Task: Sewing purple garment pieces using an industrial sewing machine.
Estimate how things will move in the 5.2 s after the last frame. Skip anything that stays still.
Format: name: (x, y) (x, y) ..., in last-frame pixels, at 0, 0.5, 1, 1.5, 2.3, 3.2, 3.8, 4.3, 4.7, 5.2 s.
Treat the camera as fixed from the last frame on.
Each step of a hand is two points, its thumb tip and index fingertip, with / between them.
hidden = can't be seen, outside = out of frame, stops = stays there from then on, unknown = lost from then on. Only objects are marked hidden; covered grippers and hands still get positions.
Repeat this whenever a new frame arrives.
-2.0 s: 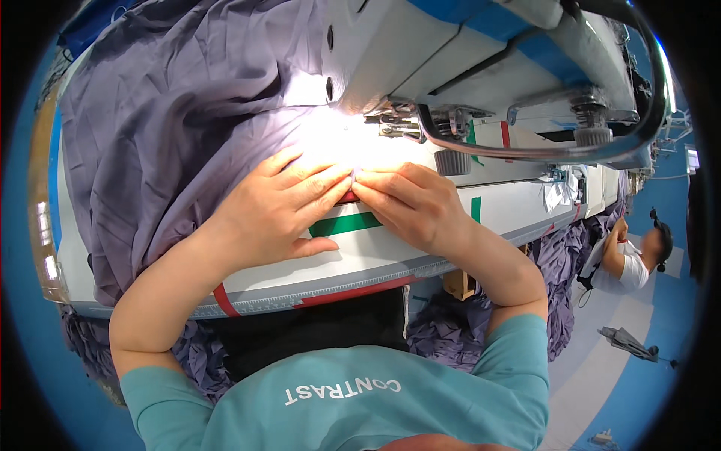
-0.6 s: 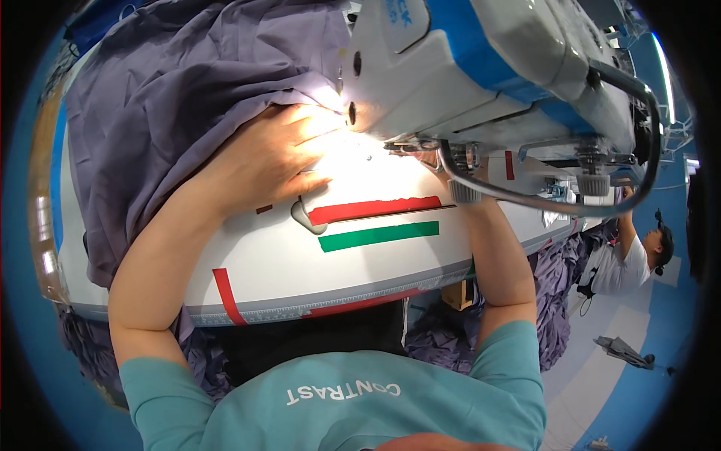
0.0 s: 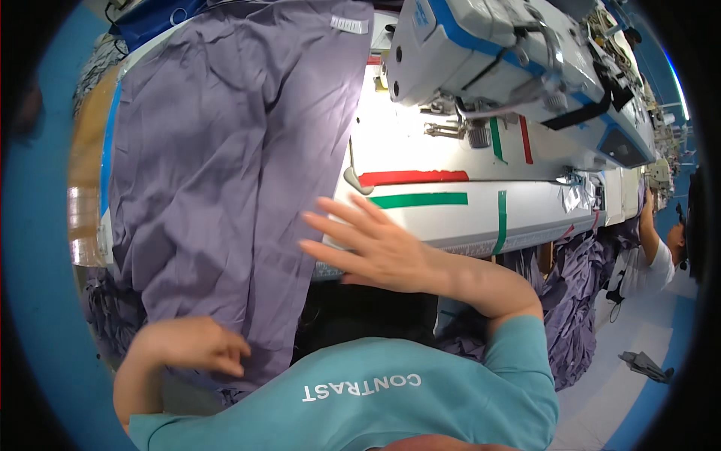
purple garment piece: (237, 175) (181, 218) (108, 405) (295, 267) (292, 224) (340, 243) (291, 236) (276, 216) (298, 278) (308, 244)
left hand: (237, 362)/(236, 351) (294, 151)/(290, 138) unknown
right hand: (347, 279)/(311, 247) (326, 326)/(317, 321) (217, 276)/(189, 263) (523, 302)/(525, 290) (462, 220)/(460, 202) (422, 197)/(426, 181) (454, 198)/(450, 191) (472, 200)/(469, 193) (539, 242)/(532, 231) (424, 175)/(411, 165)

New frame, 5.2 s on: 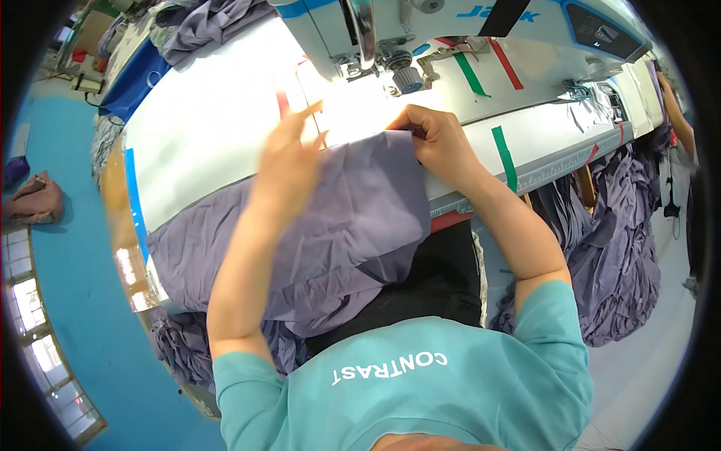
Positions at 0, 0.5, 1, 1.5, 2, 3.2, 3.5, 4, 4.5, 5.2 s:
purple garment piece: (315, 237) (331, 226) (330, 233) (286, 240) (285, 242) (304, 232) (305, 233) (303, 232) (296, 233) (296, 220)
left hand: (307, 137)/(301, 116) (376, 139)/(373, 138) (379, 139)/(377, 133) (166, 210)/(151, 203) (159, 239)/(161, 241) (140, 248)/(142, 248) (142, 247)/(144, 250) (141, 247)/(144, 252) (147, 237)/(146, 241) (167, 185)/(154, 172)
right hand: (407, 138)/(390, 133) (402, 138)/(394, 132) (394, 134)/(392, 131) (407, 122)/(413, 126) (412, 119)/(415, 117) (387, 115)/(392, 109) (381, 115)/(388, 106) (390, 110)/(397, 102) (406, 105)/(415, 96) (394, 109)/(402, 101)

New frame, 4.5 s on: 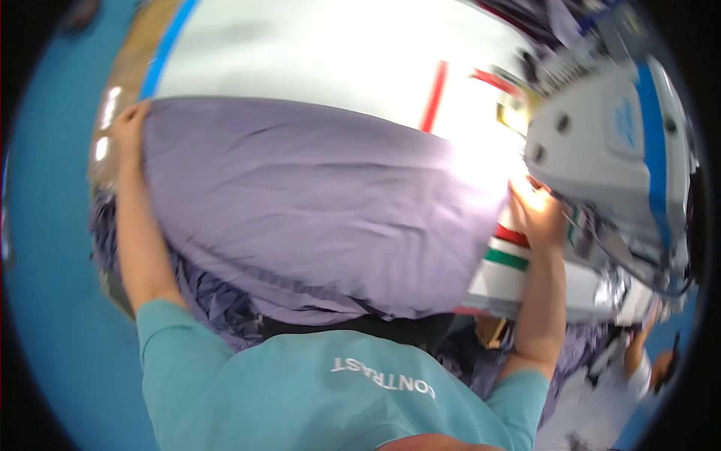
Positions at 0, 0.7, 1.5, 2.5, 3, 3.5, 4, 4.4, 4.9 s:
purple garment piece: (315, 209) (337, 209) (356, 244) (358, 236) (341, 225) (284, 244) (282, 247) (240, 262) (240, 262)
left hand: (146, 102)/(142, 106) (214, 66)/(208, 39) (445, 199)/(482, 175) (450, 191)/(484, 164) (261, 215)/(252, 152) (246, 86)/(252, 54) (276, 327)/(280, 309) (181, 316)/(187, 303) (173, 261)/(164, 250)
right hand: (510, 182)/(520, 179) (501, 179)/(511, 177) (495, 177)/(502, 170) (562, 192)/(545, 173) (359, 357)/(359, 318) (257, 380)/(249, 340) (261, 380)/(254, 368) (268, 323)/(257, 316) (280, 307)/(272, 293)

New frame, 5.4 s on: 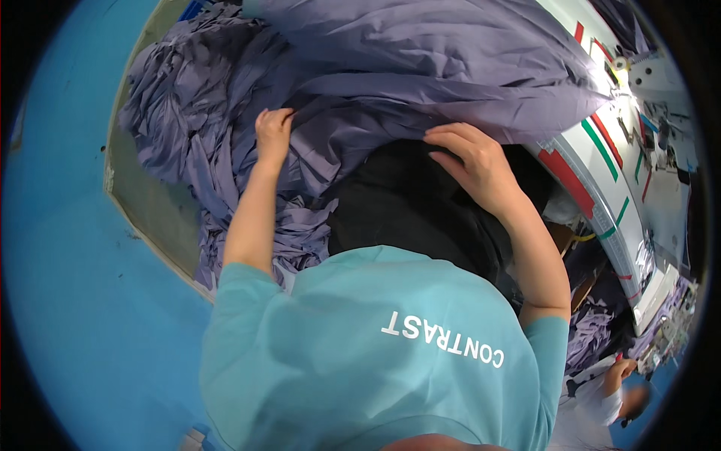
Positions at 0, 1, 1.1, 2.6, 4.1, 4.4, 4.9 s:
purple garment piece: (394, 79) (425, 80) (426, 79) (544, 82) (508, 34) (515, 61) (535, 77)
left hand: (293, 121)/(288, 112) (122, 269)/(117, 272) (121, 271)/(116, 274) (596, 43)/(593, 34) (489, 59)/(492, 16) outside (595, 49)/(598, 42)
right hand: (437, 156)/(434, 141) (485, 130)/(487, 111) (485, 128)/(488, 109) (538, 219)/(542, 216) (537, 205)/(534, 196) (525, 238)/(528, 230) (503, 248)/(505, 240)

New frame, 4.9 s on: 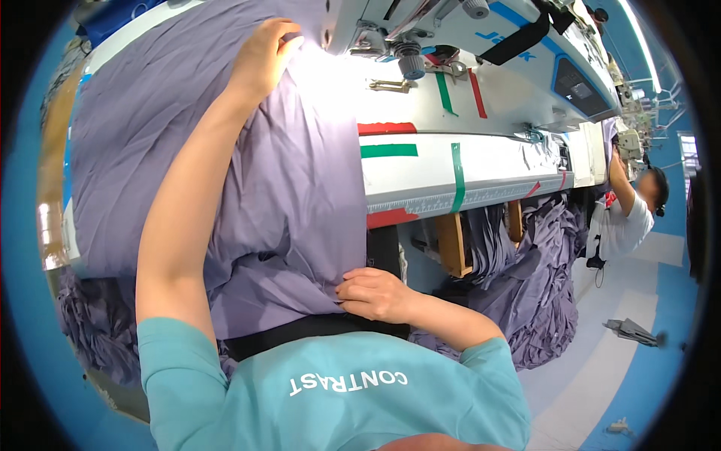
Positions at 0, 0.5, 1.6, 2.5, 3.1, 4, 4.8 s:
purple garment piece: (242, 169) (252, 145) (244, 169) (256, 133) (251, 108) (208, 106) (220, 93)
left hand: (298, 41)/(299, 28) (288, 9)/(273, 7) (281, 81)/(276, 48) (302, 4)/(294, 2) outside (252, 132)/(251, 83) (308, 183)/(338, 137)
right hand: (353, 312)/(349, 305) (356, 287)/(356, 282) (360, 312)/(354, 309) (368, 284)/(374, 279) (349, 223)/(347, 212) (342, 183)/(344, 174) (368, 178)/(356, 164)

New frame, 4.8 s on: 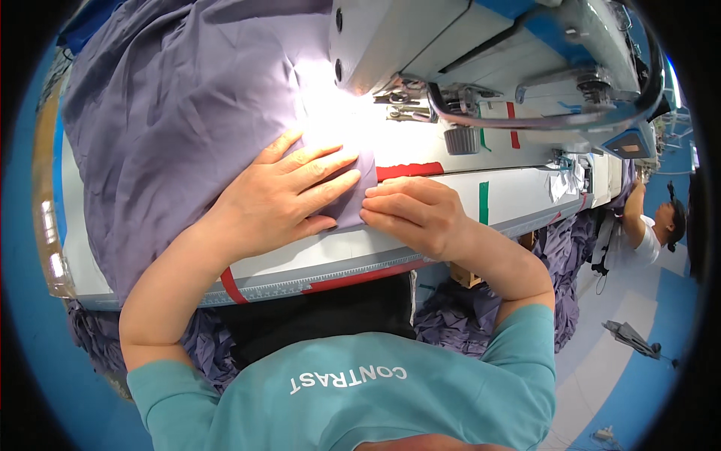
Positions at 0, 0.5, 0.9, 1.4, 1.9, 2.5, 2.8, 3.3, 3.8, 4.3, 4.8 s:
purple garment piece: (208, 113) (199, 107) (193, 93) (187, 76) (182, 66) (170, 69) (171, 112) hidden hidden hidden hidden
left hand: (317, 225)/(351, 177) (339, 250)/(358, 185) (325, 225)/(346, 164) (315, 191)/(342, 132) (316, 152)/(328, 103) (173, 99)/(138, 48) (76, 144)/(95, 122) unknown
right hand: (384, 224)/(372, 213) (383, 206)/(369, 192) (367, 182)/(359, 166) (377, 160)/(366, 142) (413, 97)/(405, 81) (415, 102)/(408, 86) (410, 102)/(403, 88) (410, 97)/(403, 83) (426, 86)/(417, 78) (435, 123)/(428, 113) (429, 140)/(420, 132)

